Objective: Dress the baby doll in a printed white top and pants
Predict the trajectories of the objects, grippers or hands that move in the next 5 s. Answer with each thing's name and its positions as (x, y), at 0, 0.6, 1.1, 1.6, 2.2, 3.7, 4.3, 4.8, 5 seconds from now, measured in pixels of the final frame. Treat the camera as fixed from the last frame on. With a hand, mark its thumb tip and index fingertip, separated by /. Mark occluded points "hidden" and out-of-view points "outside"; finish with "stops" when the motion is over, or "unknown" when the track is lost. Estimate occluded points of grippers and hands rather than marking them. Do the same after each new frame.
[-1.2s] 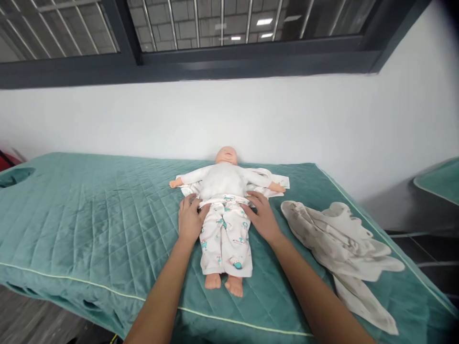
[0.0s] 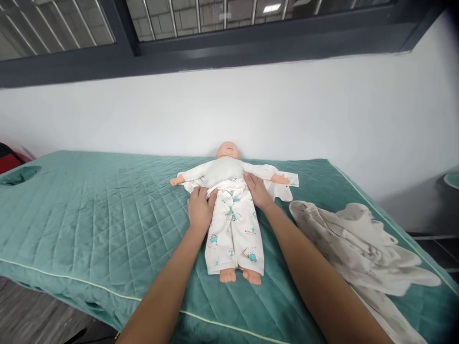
printed white baby pants: (233, 227) (232, 228) (234, 230) (234, 233) (234, 237) (233, 241) (234, 240) (234, 235) (232, 230)
baby doll: (229, 183) (230, 183) (229, 184) (228, 185) (228, 191) (228, 191) (228, 193) (228, 189) (228, 187)
left hand: (214, 191)/(210, 195) (214, 188)/(211, 190) (215, 191)/(212, 194) (220, 196)/(215, 194) (217, 202)/(212, 199) (208, 220)/(211, 215) (208, 220)/(208, 212) (211, 215)/(212, 214) (211, 211)/(211, 210)
right hand: (245, 173)/(239, 174) (248, 176)/(244, 172) (237, 190)/(243, 179) (234, 193)/(240, 187) (248, 207)/(253, 209) (244, 213)/(252, 216) (243, 216)/(252, 220) (246, 209)/(251, 214) (245, 207)/(250, 213)

